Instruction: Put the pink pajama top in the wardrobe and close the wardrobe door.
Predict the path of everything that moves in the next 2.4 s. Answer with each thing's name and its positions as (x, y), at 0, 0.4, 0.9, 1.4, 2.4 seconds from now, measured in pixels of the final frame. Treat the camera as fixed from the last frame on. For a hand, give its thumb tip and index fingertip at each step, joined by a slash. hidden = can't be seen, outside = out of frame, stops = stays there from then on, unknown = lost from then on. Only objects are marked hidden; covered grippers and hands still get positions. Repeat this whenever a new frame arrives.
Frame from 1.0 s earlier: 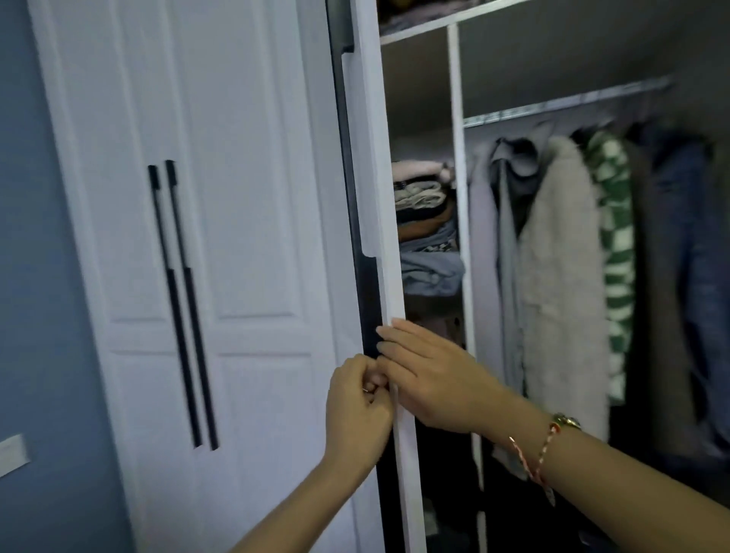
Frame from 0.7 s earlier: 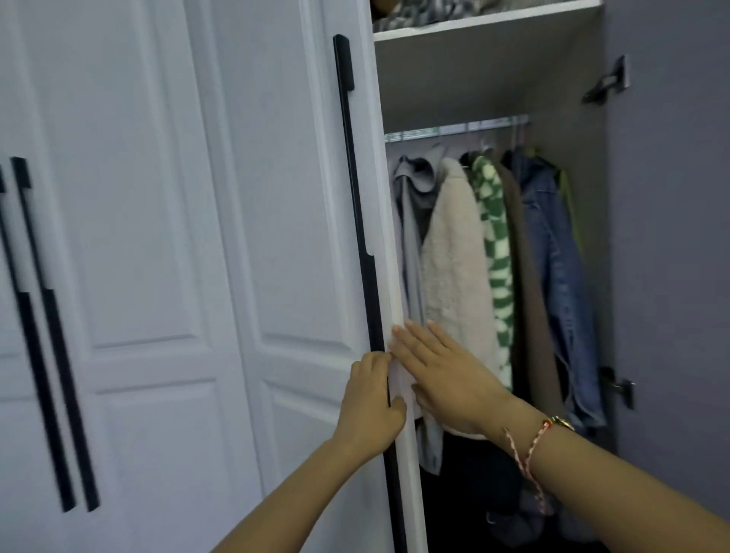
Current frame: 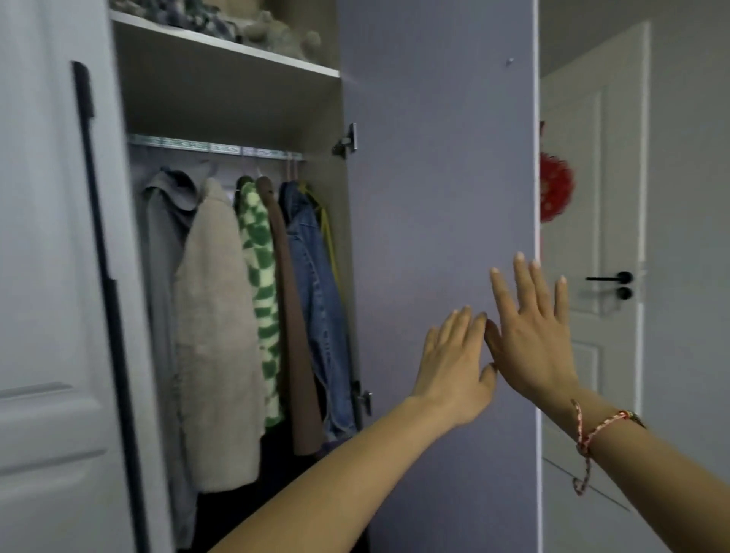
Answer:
white wardrobe door with black handle: (63, 285) hidden hidden hidden outside
white wardrobe door with black handle: (443, 274) (452, 264) (450, 260) (416, 268) (281, 259)
left hand: (491, 356)/(480, 303) (551, 357)/(534, 289) (553, 345)/(517, 290) (450, 361)/(418, 302) (175, 360)/(121, 333)
right hand: (489, 313)/(501, 269) (531, 321)/(544, 308) (542, 320)/(536, 313) (448, 328)/(441, 340) (189, 355)/(211, 318)

